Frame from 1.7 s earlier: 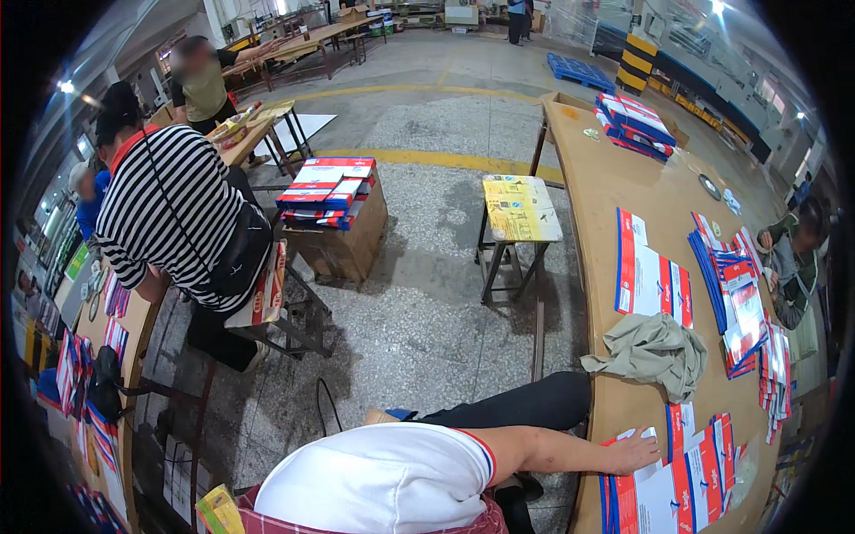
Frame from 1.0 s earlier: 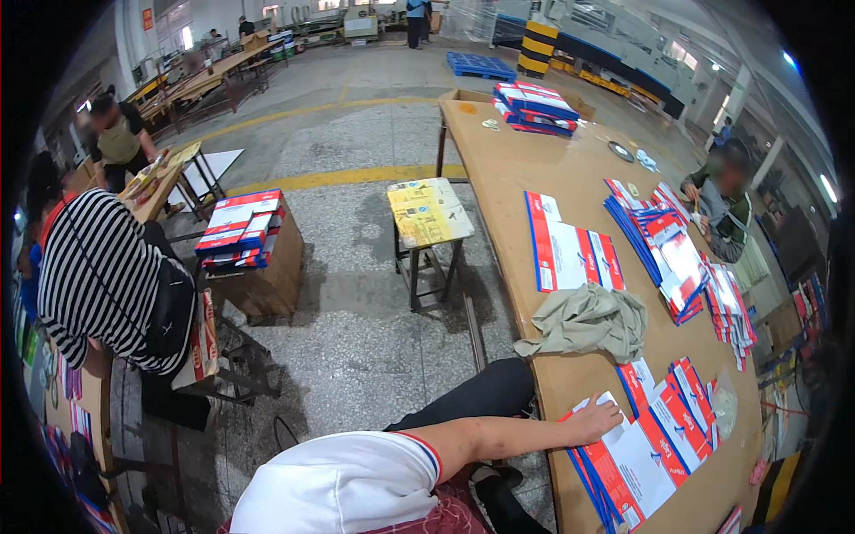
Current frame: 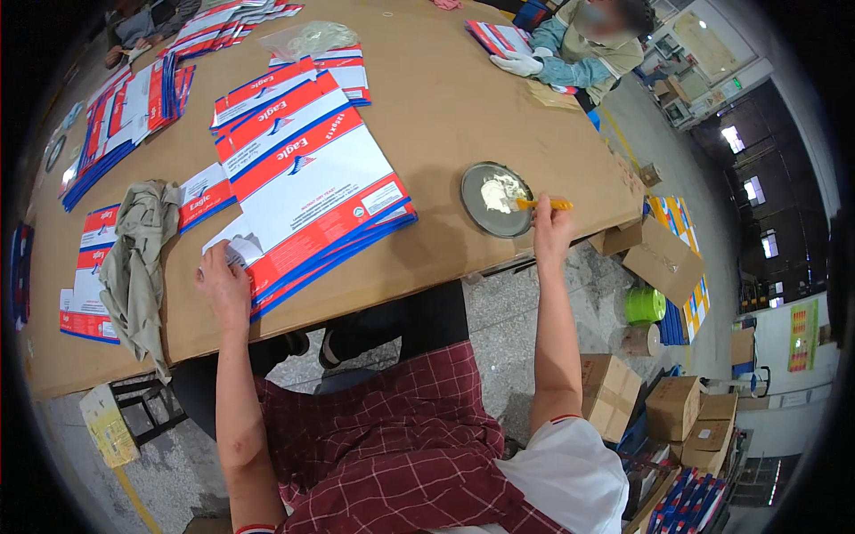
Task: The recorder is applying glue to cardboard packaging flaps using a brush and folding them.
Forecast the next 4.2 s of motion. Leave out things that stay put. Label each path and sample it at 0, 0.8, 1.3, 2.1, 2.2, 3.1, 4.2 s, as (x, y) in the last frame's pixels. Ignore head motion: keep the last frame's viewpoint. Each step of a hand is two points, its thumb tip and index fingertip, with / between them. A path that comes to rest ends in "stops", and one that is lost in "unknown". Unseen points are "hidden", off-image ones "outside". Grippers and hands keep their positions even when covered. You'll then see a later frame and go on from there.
yellow glue brush: (541, 204) (530, 208) (531, 186) (286, 226) (286, 225) (280, 218) (276, 219)
left hand: (229, 267)/(225, 243) (229, 266)/(222, 241) (227, 271)/(221, 249) (235, 284)/(233, 280) stops
right hand: (541, 195)/(538, 206) (527, 202)/(529, 205) (547, 185)/(538, 190) (286, 212)/(292, 220) (284, 214)/(290, 221) (271, 218)/(281, 220) (267, 220)/(278, 219)

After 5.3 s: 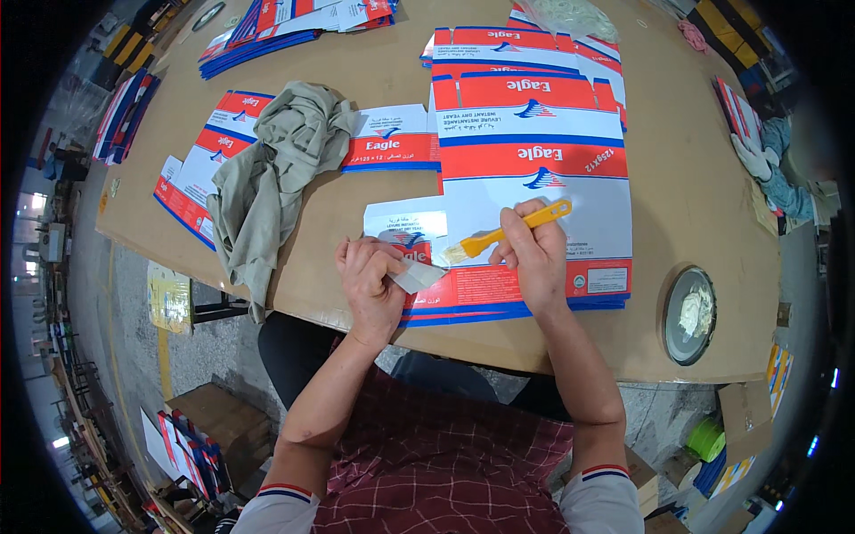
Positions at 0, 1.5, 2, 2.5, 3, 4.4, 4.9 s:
yellow glue brush: (505, 232) (496, 236) (501, 231) (523, 200) (537, 207) (620, 369) (540, 362)
flat Eagle carton: (524, 207) (524, 207) (524, 207) (524, 207) (524, 207) (511, 378) (497, 321)
flat Eagle carton: (397, 139) (397, 139) (397, 139) (397, 139) (405, 130) (532, 234) (515, 218)
stack of flat Eagle cartons: (508, 314) (508, 314) (508, 314) (508, 314) (508, 314) (486, 423) (454, 372)
left hand: (387, 273)/(395, 271) (384, 273)/(395, 271) (387, 271)/(395, 270) (424, 258)/(428, 245) (387, 165)/(387, 125) (413, 304)/(415, 272) (398, 272)/(399, 246)
right hand: (507, 215)/(507, 225) (493, 221)/(491, 235) (515, 209)/(509, 216) (552, 187)/(540, 189) (564, 193)/(556, 198) (623, 371)/(616, 365) (525, 381)/(528, 378)

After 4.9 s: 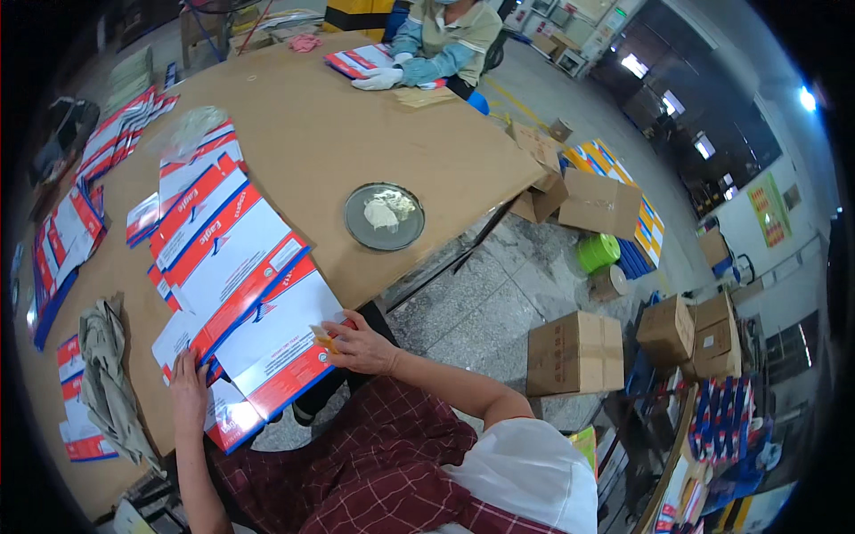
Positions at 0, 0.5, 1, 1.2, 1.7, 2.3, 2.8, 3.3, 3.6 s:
yellow glue brush: (327, 340) (356, 282) (305, 216) (331, 221) (225, 243) (225, 260) (222, 264) (220, 277) (225, 275)
flat Eagle carton: (271, 340) (250, 299) (219, 261) (245, 279) hidden hidden hidden hidden hidden
flat Eagle carton: (224, 274) (163, 224) (144, 205) (211, 238) (220, 261) (226, 257) stops
stack of flat Eagle cartons: (287, 398) (261, 355) (243, 321) stops
left hand: (204, 364)/(192, 348) (139, 318)/(134, 311) (144, 324)/(134, 307) (206, 340)/(193, 317) (222, 351)/(207, 333) (197, 340)/(181, 310) (198, 340)/(195, 329) (202, 340)/(199, 333) (200, 343)/(200, 334)
right hand: (336, 361)/(329, 356) (345, 305)/(344, 306) (292, 247)/(289, 233) (303, 245)/(312, 227) (215, 268)/(211, 249) (243, 232)/(221, 247) (236, 240)/(226, 258) (220, 265)/(223, 278) (224, 263)/(226, 275)

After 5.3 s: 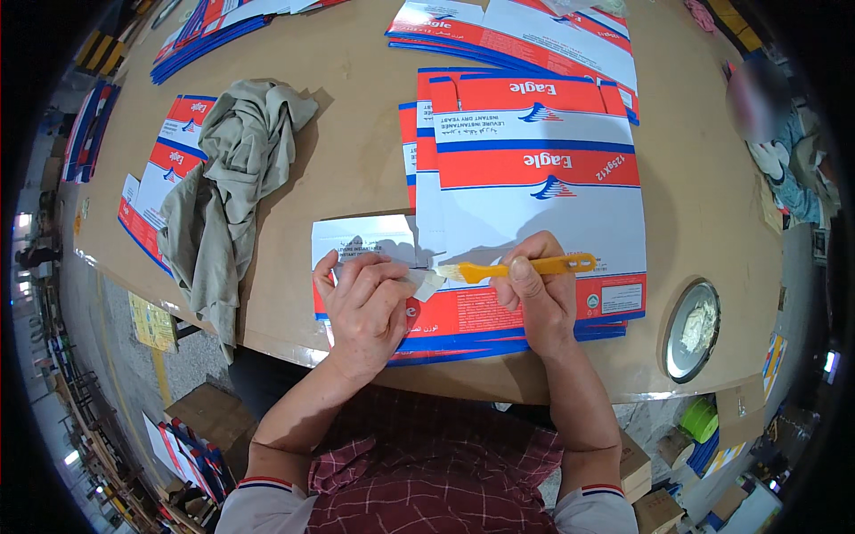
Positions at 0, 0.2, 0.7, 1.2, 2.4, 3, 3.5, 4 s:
yellow glue brush: (516, 268) (551, 265) (568, 226) (615, 283) (612, 265) (609, 262) (624, 308) (624, 317)
grey-green cloth: (231, 194) (231, 194) (231, 194) (231, 194) (329, 237) (204, 186) stops
flat Eagle carton: (541, 33) (541, 33) (541, 33) (541, 33) (541, 33) (541, 33) (557, 42) (548, 38)
stack of flat Eagle cartons: (488, 57) (488, 57) (488, 57) (488, 57) (488, 57) (488, 57) (534, 76) (531, 62)
left hand: (393, 290)/(407, 293) (405, 293)/(412, 293) (427, 276)/(437, 258) (445, 306)/(432, 257) (432, 227)/(438, 206) (389, 132)/(368, 102) (428, 80)/(432, 41) (434, 36)/(463, 20)
right hand: (530, 258)/(522, 266) (563, 253)/(554, 262) (596, 218)/(581, 221) (603, 277)/(609, 261) (580, 276)/(601, 263) (573, 272)/(605, 256) (576, 312)/(617, 303) (580, 317)/(611, 315)

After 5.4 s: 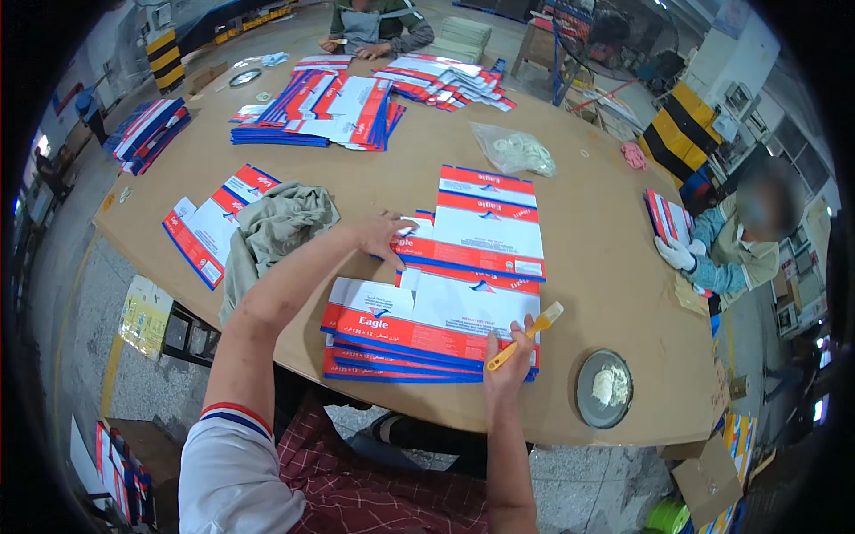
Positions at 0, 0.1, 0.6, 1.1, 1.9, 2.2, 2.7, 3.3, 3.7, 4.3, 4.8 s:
yellow glue brush: (524, 336) (528, 340) (531, 377) (459, 341) (507, 322) (462, 323) (454, 331) (449, 335) (454, 322) (452, 328) (449, 329)
flat Eagle carton: (481, 230) (486, 233) (473, 277) (460, 309) (470, 306) stops
stack of flat Eagle cartons: (468, 264) (481, 199) stops
left hand: (402, 270)/(414, 224) (402, 268)/(415, 227) (374, 305)/(390, 278) (377, 320)/(384, 297) (377, 322)/(381, 317) (375, 329)/(380, 327) stops
right hand: (491, 337)/(514, 332) (496, 339)/(517, 334) (488, 362)/(507, 367) (443, 352)/(452, 344) (497, 331)/(480, 325) (468, 313)/(454, 321) (453, 320)/(457, 335) (449, 324)/(455, 339) (454, 324)/(455, 328) (454, 322)/(450, 328) (451, 323)/(448, 331)

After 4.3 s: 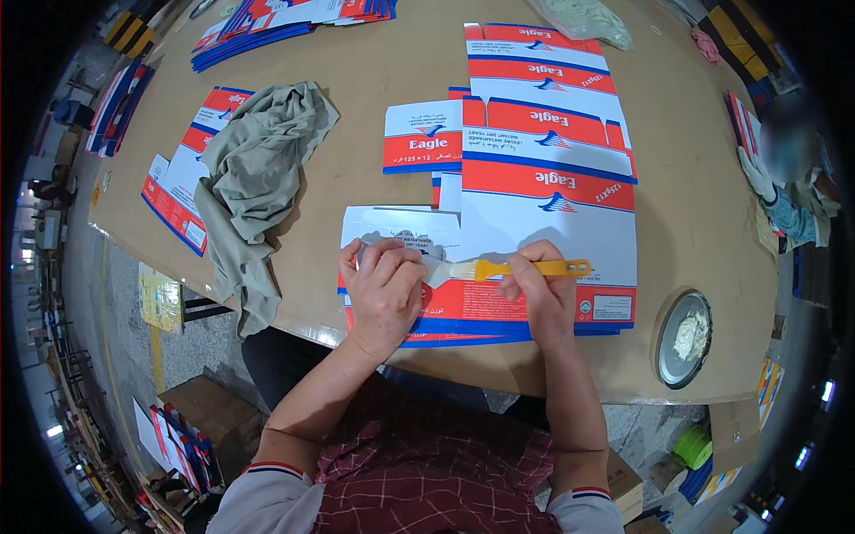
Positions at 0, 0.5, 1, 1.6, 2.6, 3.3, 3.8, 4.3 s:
yellow glue brush: (516, 270) (513, 272) (531, 270) (552, 243) (604, 116) (558, 349) (523, 375) (497, 88)
left hand: (410, 272)/(420, 272) (410, 273)/(418, 272) (410, 280)/(415, 278) (416, 270)/(421, 265) (429, 265)/(432, 257) (423, 255)/(424, 250) (436, 253)/(441, 246) (433, 251)/(437, 247)
right hand: (519, 260)/(514, 269) (515, 263)/(511, 274) (533, 261)/(531, 270) (571, 231)/(562, 244) (648, 137)/(632, 129) (599, 347)/(575, 350) (563, 361)/(548, 364) (571, 64)/(543, 28)

